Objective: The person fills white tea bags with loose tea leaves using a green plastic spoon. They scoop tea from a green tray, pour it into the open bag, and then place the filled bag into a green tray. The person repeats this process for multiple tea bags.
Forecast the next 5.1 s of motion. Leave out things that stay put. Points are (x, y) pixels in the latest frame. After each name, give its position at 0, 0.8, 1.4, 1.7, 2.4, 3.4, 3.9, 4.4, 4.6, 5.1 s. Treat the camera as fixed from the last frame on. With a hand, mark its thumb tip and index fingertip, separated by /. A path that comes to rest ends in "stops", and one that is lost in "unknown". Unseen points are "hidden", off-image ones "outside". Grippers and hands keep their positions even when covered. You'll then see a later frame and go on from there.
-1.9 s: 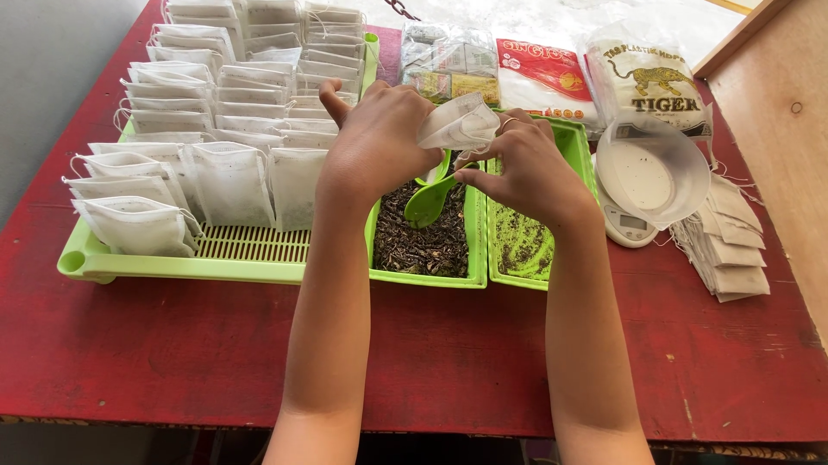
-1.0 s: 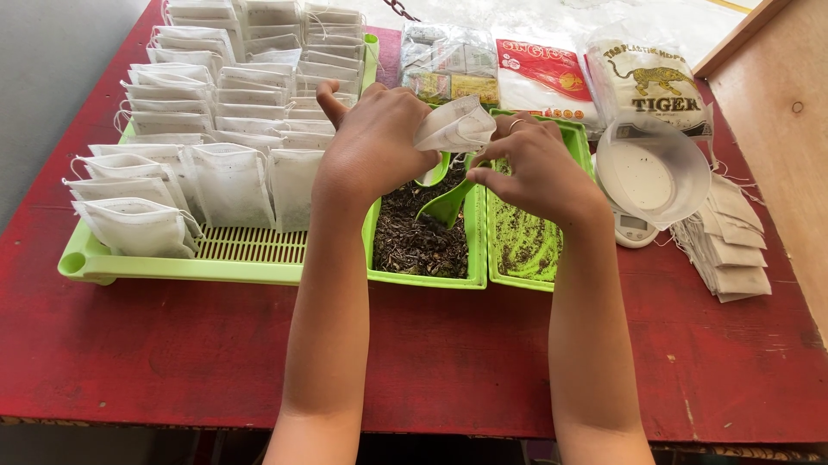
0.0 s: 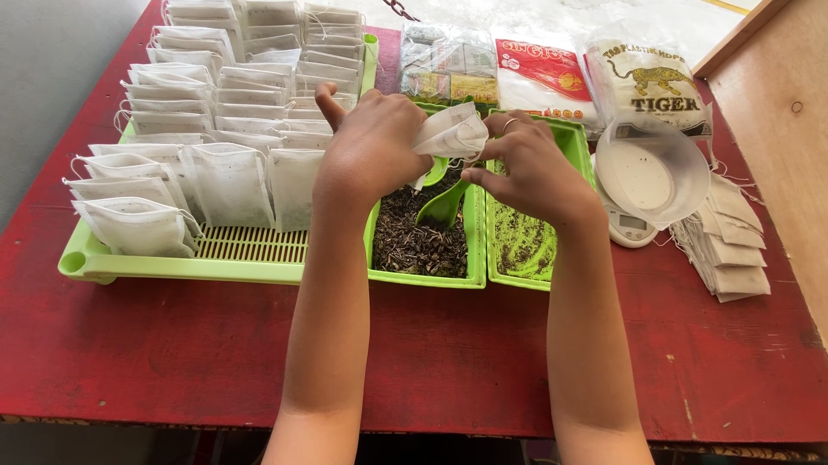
green plastic spoon: (455, 195) (492, 174) (520, 118) (511, 89) (480, 160) (457, 209) stops
white drawstring tea bag: (448, 136) (420, 149) (433, 157) (443, 139) (411, 122) (460, 117) (471, 132) (489, 106) (490, 96) (503, 68)
left hand: (424, 161)/(416, 156) (384, 164)/(388, 164) (429, 185)/(399, 183) (449, 166)/(405, 171) (411, 143)/(379, 155) (474, 150)/(432, 132) (472, 113)/(470, 119) (490, 165)/(435, 152) (475, 155)/(452, 141) (467, 138)/(457, 142)
right hand: (462, 179)/(468, 172) (531, 120)/(531, 140) (587, 79)/(583, 96) (571, 76)/(560, 84) (508, 123)/(522, 126) (497, 113)/(505, 102) (499, 111)/(503, 108) (538, 83)/(541, 77) (538, 85)/(540, 75) (498, 128)/(495, 109)

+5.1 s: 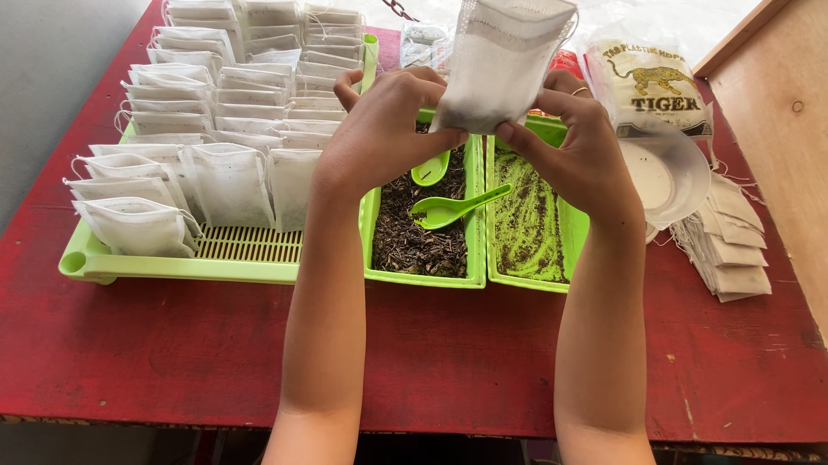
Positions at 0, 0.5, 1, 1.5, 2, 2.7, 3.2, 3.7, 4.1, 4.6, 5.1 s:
white drawstring tea bag: (502, 67) (501, 78) (494, 77) (509, 79) (512, 81) (509, 83) (511, 79) (504, 81) (490, 90) (484, 114) (458, 110)
left hand: (466, 137)/(456, 142) (489, 137)/(453, 140) (484, 139)/(454, 143) (477, 143)/(453, 155) (499, 118)/(471, 140) (499, 96)/(483, 112) (489, 103)/(474, 109) (481, 97)/(473, 99) (480, 118)/(461, 122) (468, 105)/(462, 99) (434, 92)/(429, 96)
right hand: (497, 127)/(494, 109) (474, 143)/(477, 127) (491, 138)/(487, 116) (519, 108)/(519, 126) (527, 95)/(516, 91) (508, 108)/(509, 101) (515, 108)/(520, 89) (502, 109)/(504, 109) (493, 109)/(494, 118) (495, 110)/(498, 96) (487, 97)/(499, 100)

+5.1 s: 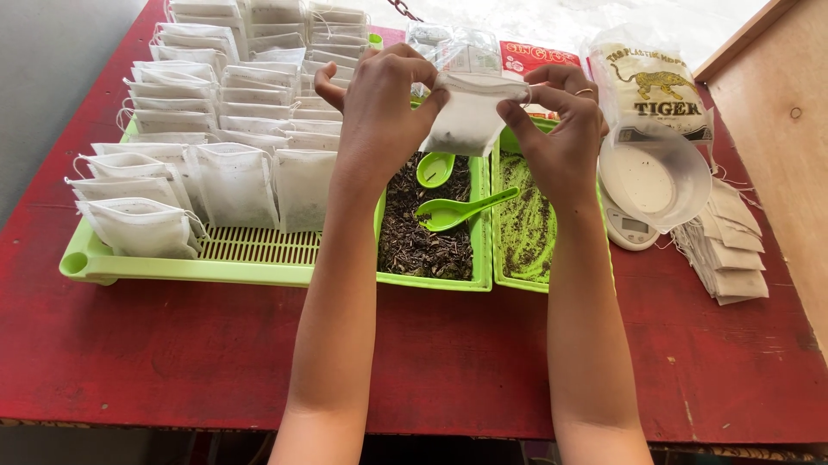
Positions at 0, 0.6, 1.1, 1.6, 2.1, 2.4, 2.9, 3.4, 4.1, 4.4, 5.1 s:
white drawstring tea bag: (471, 114) (524, 112) (667, 122) (702, 137) (687, 135) (683, 128) (681, 131) (679, 132) (690, 133) (704, 121) (444, 76)
left hand: (446, 95)/(441, 98) (500, 90)/(494, 96) (639, 88)/(644, 104) (650, 106)/(679, 113) (648, 116)/(676, 95) (638, 112)/(665, 92) (627, 117)/(641, 109) (652, 118)/(641, 115) (672, 108)/(666, 112) (680, 97)/(675, 98) (402, 57)/(401, 56)
right hand: (499, 101)/(510, 104) (552, 105)/(563, 109) (706, 113)/(714, 116) (736, 135)/(740, 137) (727, 147)/(727, 142) (741, 156)/(737, 152) (741, 169)/(734, 166) (709, 143)/(707, 143) (712, 134)/(714, 137) (731, 122)/(731, 125) (484, 70)/(490, 68)

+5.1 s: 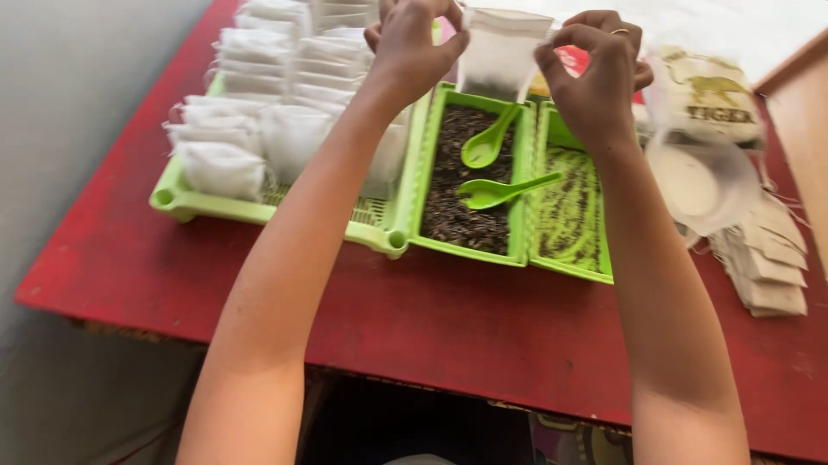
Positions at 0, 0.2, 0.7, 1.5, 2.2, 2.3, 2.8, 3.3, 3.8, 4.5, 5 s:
white drawstring tea bag: (499, 56) (386, 73) (295, 148) (297, 158) stops
white drawstring tea bag: hidden hidden hidden hidden hidden hidden hidden hidden (772, 178) outside (797, 129)
left hand: (462, 36)/(460, 36) (350, 57)/(348, 57) (251, 134)/(261, 139) (371, 90)/(374, 90) (776, 178)/(785, 176) (800, 201)/(806, 194) (800, 233)/(796, 226) (802, 231)/(793, 226) (791, 227)/(783, 211) (789, 200)/(824, 187) (785, 121)/(776, 121)
right hand: (538, 53)/(543, 52) (423, 70)/(428, 68) (315, 142)/(325, 140) (419, 119)/(430, 119) (816, 195)/(814, 197) outside (805, 244)/(800, 233) (785, 246)/(773, 230) (763, 186)/(760, 178) (827, 202)/outside (809, 131)/(812, 125)

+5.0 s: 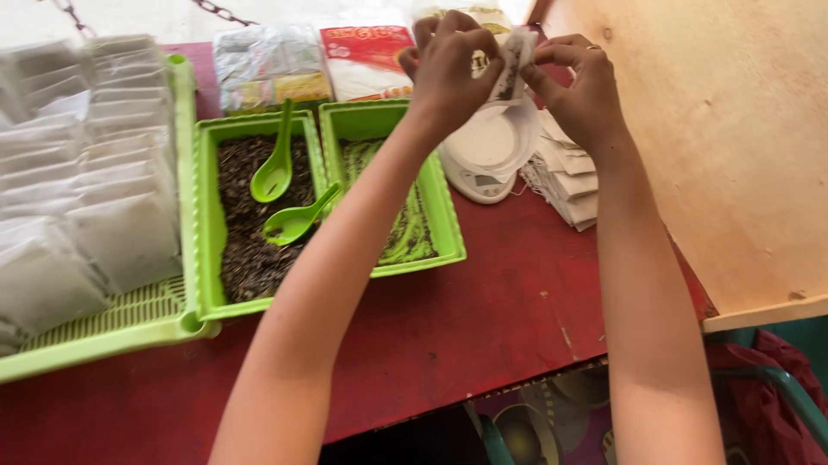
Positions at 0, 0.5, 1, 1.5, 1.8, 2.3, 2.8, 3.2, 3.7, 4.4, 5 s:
white drawstring tea bag: (514, 67) (298, 132) (293, 171) (280, 151) (276, 155) (280, 177) (273, 181) (283, 158) (273, 138) (270, 116) (257, 91)
left hand: (502, 63)/(497, 66) (278, 103)/(286, 104) (290, 139)/(287, 133) (267, 132)/(266, 125) (268, 130)/(267, 126) (289, 142)/(277, 141) (261, 126)/(259, 139) (278, 156)/(269, 157) (284, 145)/(272, 150) (257, 124)/(255, 124) (247, 119)/(244, 124)
right hand: (521, 67)/(523, 60) (280, 111)/(298, 124) (271, 130)/(289, 143) (299, 112)/(313, 116) (291, 160)/(289, 104) (292, 132)/(286, 124) (288, 138)/(295, 140) (291, 113)/(291, 112) (278, 97)/(289, 97) (273, 129)/(266, 108) (279, 94)/(283, 85)

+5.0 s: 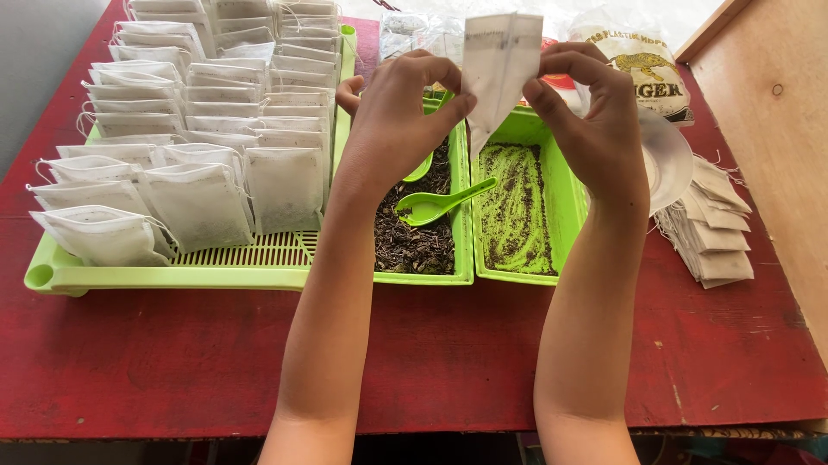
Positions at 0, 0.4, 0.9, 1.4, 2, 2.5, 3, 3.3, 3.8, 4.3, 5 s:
green plastic spoon: (442, 203) (442, 203) (442, 203) (442, 203) (442, 203) (442, 202) (415, 179) (427, 195) (459, 169) (497, 136) (486, 65)
white drawstring tea bag: (498, 75) (499, 68) (513, 86) (513, 100) (462, 140) (424, 129) (425, 127) (422, 127) (413, 135) (399, 151) (413, 133)
left hand: (475, 100)/(468, 104) (470, 82)/(467, 85) (516, 116)/(484, 86) (488, 152)/(479, 150) (486, 184)/(490, 137) (407, 150)/(404, 150) (416, 146)/(401, 144) (406, 145)/(405, 147) (394, 154)/(387, 154) (377, 168)/(372, 159) (418, 155)/(392, 152)
right hand: (524, 82)/(523, 74) (502, 103)/(506, 90) (526, 79)/(518, 61) (538, 112)/(521, 67) (482, 130)/(475, 118) (469, 198)/(512, 204) (435, 159)/(444, 156) (445, 173)/(446, 177) (488, 133)/(486, 137) (553, 90)/(551, 103) (556, 47)/(550, 54)

